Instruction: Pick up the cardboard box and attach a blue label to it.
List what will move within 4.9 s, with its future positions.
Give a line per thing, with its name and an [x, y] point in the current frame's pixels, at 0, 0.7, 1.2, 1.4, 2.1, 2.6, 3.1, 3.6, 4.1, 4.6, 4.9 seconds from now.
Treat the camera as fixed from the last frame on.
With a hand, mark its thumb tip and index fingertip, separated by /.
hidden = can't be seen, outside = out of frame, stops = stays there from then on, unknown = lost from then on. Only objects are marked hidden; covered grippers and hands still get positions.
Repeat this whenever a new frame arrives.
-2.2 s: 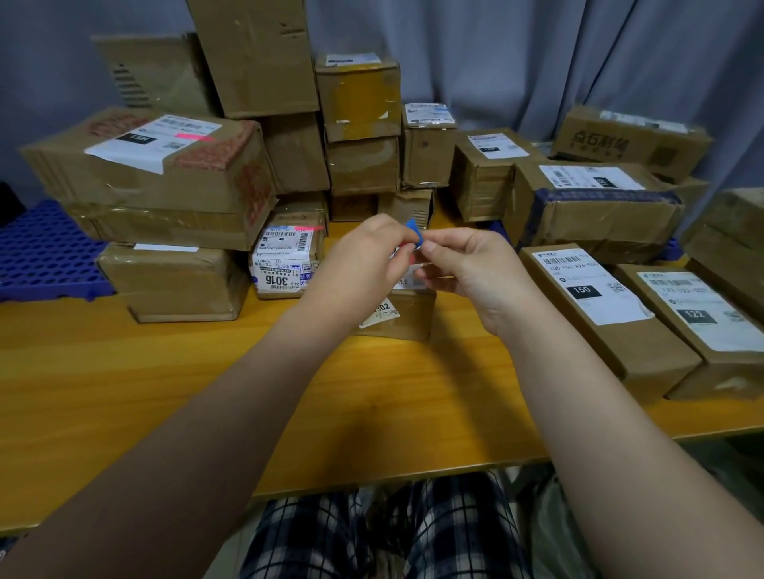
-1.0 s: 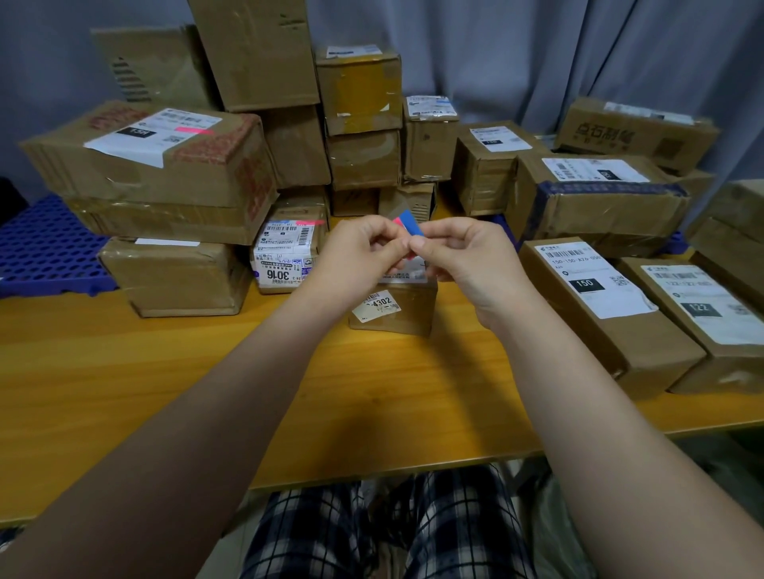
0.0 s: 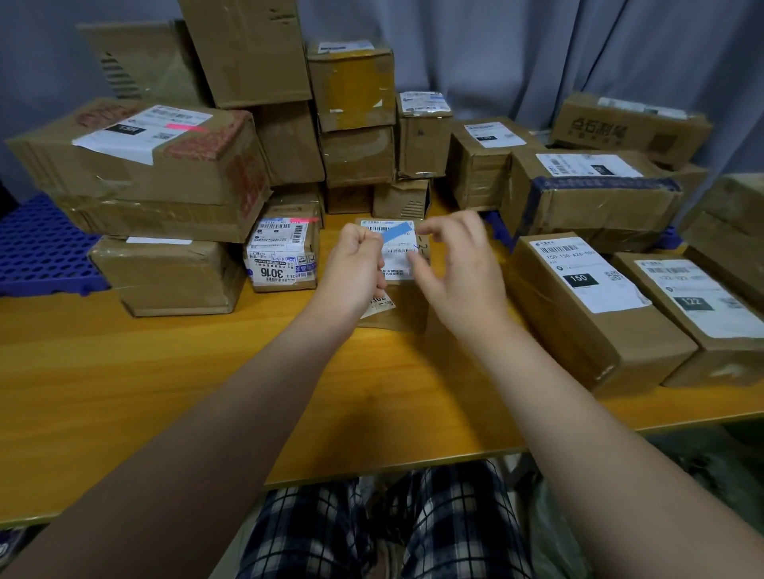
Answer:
small cardboard box with 4302 sticker: [396, 281] [389, 277] [380, 272] [380, 275] [381, 263] outside outside [332, 14] stops
long narrow cardboard box marked 150: [599, 308] [599, 308] [599, 308] [599, 308] [599, 308] [599, 308] [599, 308] [599, 308] [615, 319] [516, 243] [415, 247]
blue sticky label: [396, 232] [425, 226] [403, 263] [406, 266] [406, 261] [406, 261] [406, 261] hidden hidden hidden hidden
left hand: [372, 233]/[380, 240] [389, 251]/[389, 230] [374, 275]/[382, 251] [377, 286]/[391, 269] [375, 277]/[346, 249] [366, 104]/[345, 69] [294, 21]/outside [331, 81]/[326, 60] [510, 274]/[507, 264] [498, 276]/[459, 244] [401, 286]/[372, 238]
right hand: [412, 251]/[418, 229] [431, 225]/[433, 228] [411, 256]/[419, 259] [414, 259]/[422, 262] [420, 257]/[422, 257] outside/[468, 4] [360, 9]/outside [412, 91]/[431, 54] [576, 308]/[626, 273] [486, 289]/[555, 225] [393, 312]/[453, 235]

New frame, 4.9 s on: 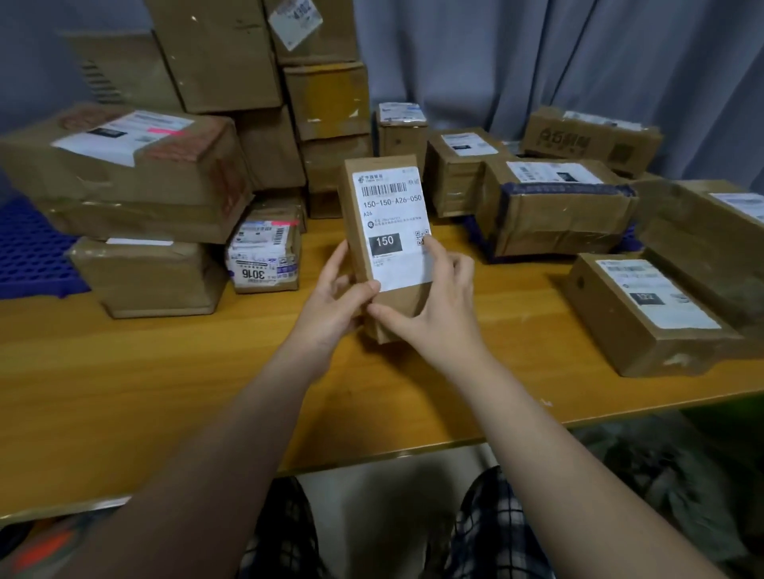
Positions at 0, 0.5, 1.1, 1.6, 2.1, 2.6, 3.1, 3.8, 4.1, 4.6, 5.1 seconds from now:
long narrow cardboard box marked 150: [387, 245] [377, 251] [379, 284] [380, 292] [378, 302] stops
pad of blue and pink sticky labels: hidden hidden [442, 304] [438, 274] [392, 230] [384, 242] [385, 242] [385, 251] [385, 252] [408, 245] [419, 266]
left hand: [377, 283]/[349, 239] [378, 264]/[343, 241] [378, 264]/[345, 235] [381, 272]/[350, 243] [388, 242]/[389, 224] [394, 250]/[385, 227] [380, 242]/[384, 232] [392, 249]/[391, 251] [387, 243]/[392, 247] [352, 222]/[358, 228] [363, 226]/[366, 235]
right hand: [369, 308]/[425, 235] [388, 276]/[410, 228] [438, 305]/[456, 291] [434, 258]/[446, 251] [400, 240]/[395, 238] [400, 249]/[387, 244] [399, 252]/[388, 245] [392, 241]/[386, 249] [387, 247]/[387, 251] [421, 242]/[417, 245] [417, 243]/[425, 235]

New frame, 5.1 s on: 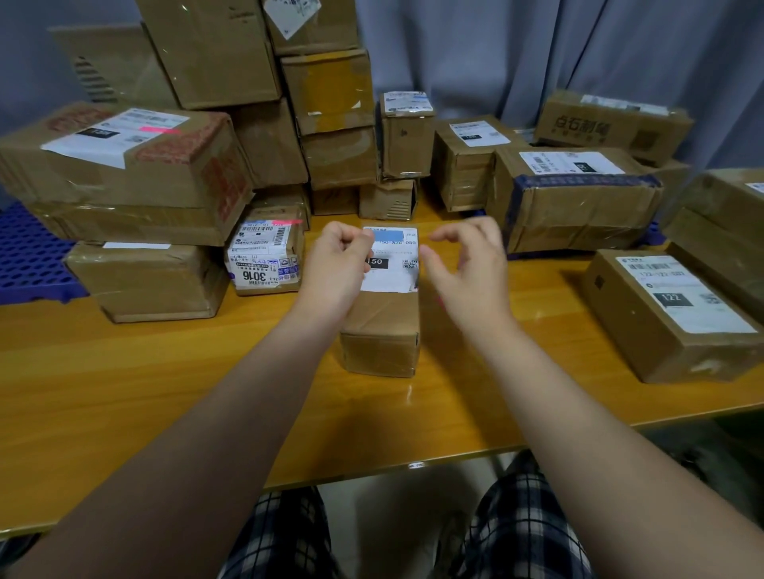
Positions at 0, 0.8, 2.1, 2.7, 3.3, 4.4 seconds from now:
long narrow cardboard box marked 150: [382, 306] [384, 303] [386, 303] [359, 294] [330, 241] [323, 248]
pad of blue and pink sticky labels: [429, 271] [449, 306] stops
blue sticky label: [388, 235] [426, 231] [407, 241] [349, 205] stops
left hand: [366, 226]/[369, 236] [400, 258]/[377, 223] [397, 261]/[393, 232] [377, 323]/[361, 259] [346, 263]/[339, 238] [529, 166]/[487, 196]
right hand: [424, 243]/[433, 234] [425, 227]/[433, 229] [412, 234]/[437, 231] [357, 293]/[383, 262] [359, 250]/[360, 242] [573, 163]/[580, 168]

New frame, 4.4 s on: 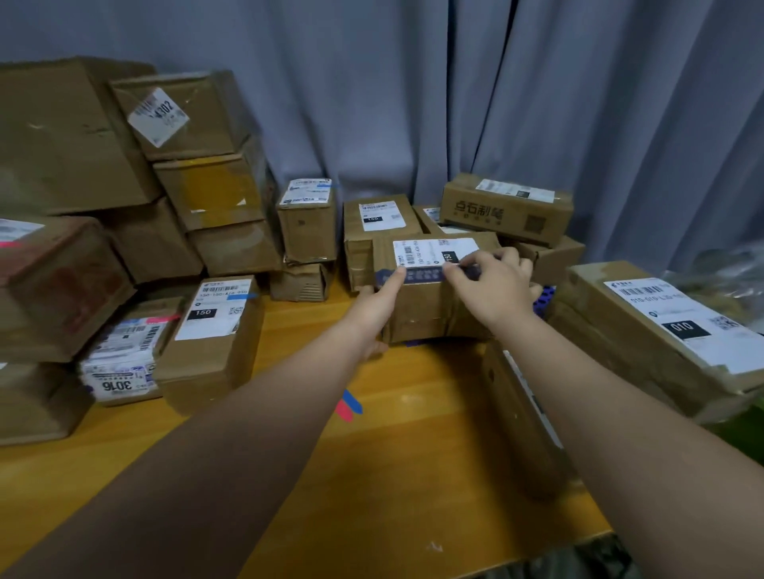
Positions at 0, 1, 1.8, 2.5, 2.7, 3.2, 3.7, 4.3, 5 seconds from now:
cardboard box with dark blue tape: [436, 284] [182, 320] [211, 415] [279, 448] [231, 464] stops
pad of blue and pink sticky labels: [347, 406] [347, 406] [381, 377] [413, 350] [352, 300] [307, 323] [303, 320] [264, 320] [239, 314]
left hand: [405, 263]/[381, 285] [170, 263]/[119, 221] [216, 344]/[178, 287] [303, 360]/[306, 347] [309, 329]/[304, 308] [312, 339]/[307, 313] [294, 333]/[302, 333] [269, 339]/[269, 339] [234, 312]/[240, 323]
right hand: [448, 259]/[463, 259] [289, 304]/[331, 329] [343, 413]/[333, 397] [404, 357]/[419, 359] [343, 309]/[344, 311] [319, 329]/[304, 323] [317, 334]/[299, 329] [265, 340]/[265, 331] [251, 315]/[244, 318]

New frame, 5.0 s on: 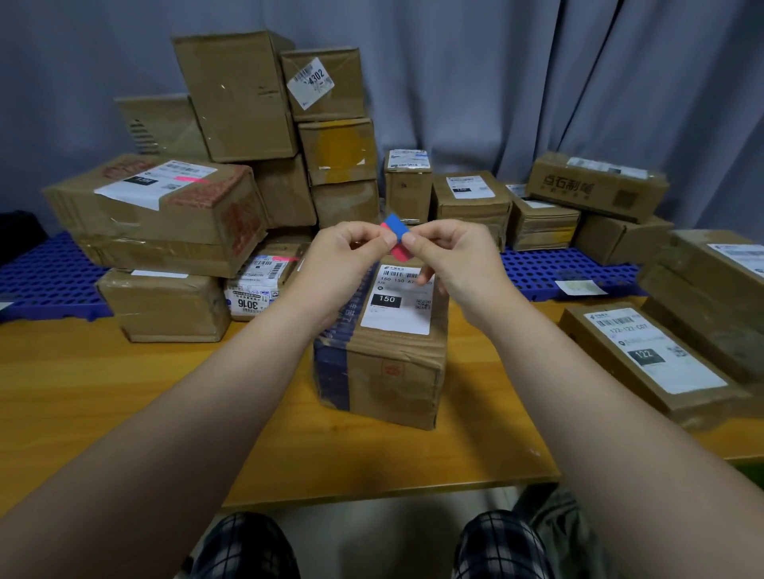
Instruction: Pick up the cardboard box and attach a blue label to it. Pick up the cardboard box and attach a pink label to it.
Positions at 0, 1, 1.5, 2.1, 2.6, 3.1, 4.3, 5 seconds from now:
cardboard box with dark blue tape: [383, 343] [383, 343] [383, 343] [387, 341] [386, 340] [385, 337] [300, 234] [287, 235]
pad of blue and pink sticky labels: [396, 235] [458, 334] [458, 334] [458, 334] [458, 334] [458, 334] hidden hidden
blue sticky label: hidden [424, 275] [412, 264] [425, 283] [434, 291] [327, 190] stops
left hand: [396, 232]/[403, 240] [414, 248]/[412, 265] [409, 244]/[413, 254] [417, 299]/[416, 265] [417, 296]/[425, 278] [361, 291]/[344, 281] [277, 224]/[270, 204] [517, 330]/[515, 318]
right hand: [407, 237]/[400, 239] [464, 252]/[468, 257] [408, 258]/[415, 257] [434, 283]/[444, 285] [433, 265]/[460, 269] [447, 288]/[475, 269] [324, 210]/[341, 190] [581, 359]/[614, 328]

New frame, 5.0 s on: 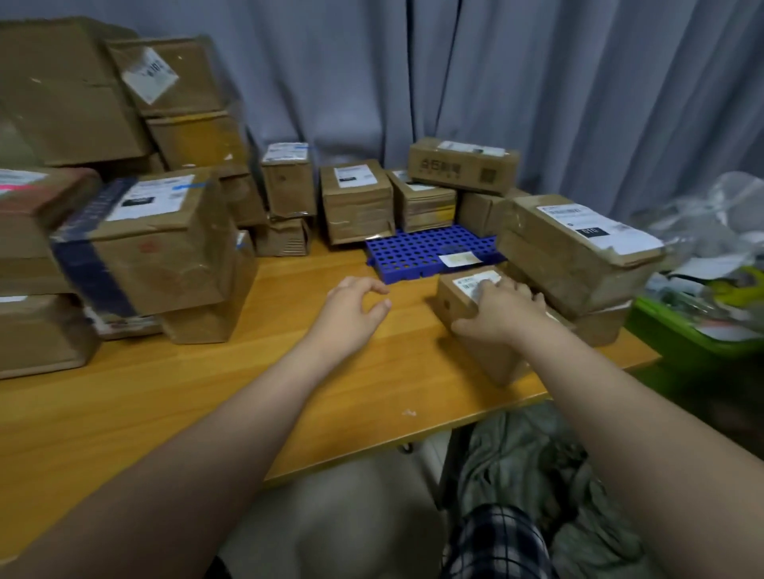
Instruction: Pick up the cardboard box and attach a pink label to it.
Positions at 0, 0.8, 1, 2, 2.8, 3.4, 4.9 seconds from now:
flat cardboard box marked 122: [492, 322] [266, 257] [250, 282] [250, 324] [229, 337] stops
pad of blue and pink sticky labels: hidden hidden hidden [335, 330] [275, 282] [277, 289] [277, 295]
left hand: [387, 304]/[387, 294] [284, 275]/[254, 245] [261, 298]/[235, 263] [252, 312]/[260, 296] [273, 299]/[267, 280] [285, 306]/[277, 285] [278, 309]/[270, 312]
right hand: [450, 322]/[480, 291] [286, 303]/[314, 244] [299, 320]/[319, 257] [335, 337]/[351, 330] [285, 288]/[274, 287] [286, 289]/[273, 290] [278, 307]/[275, 306]

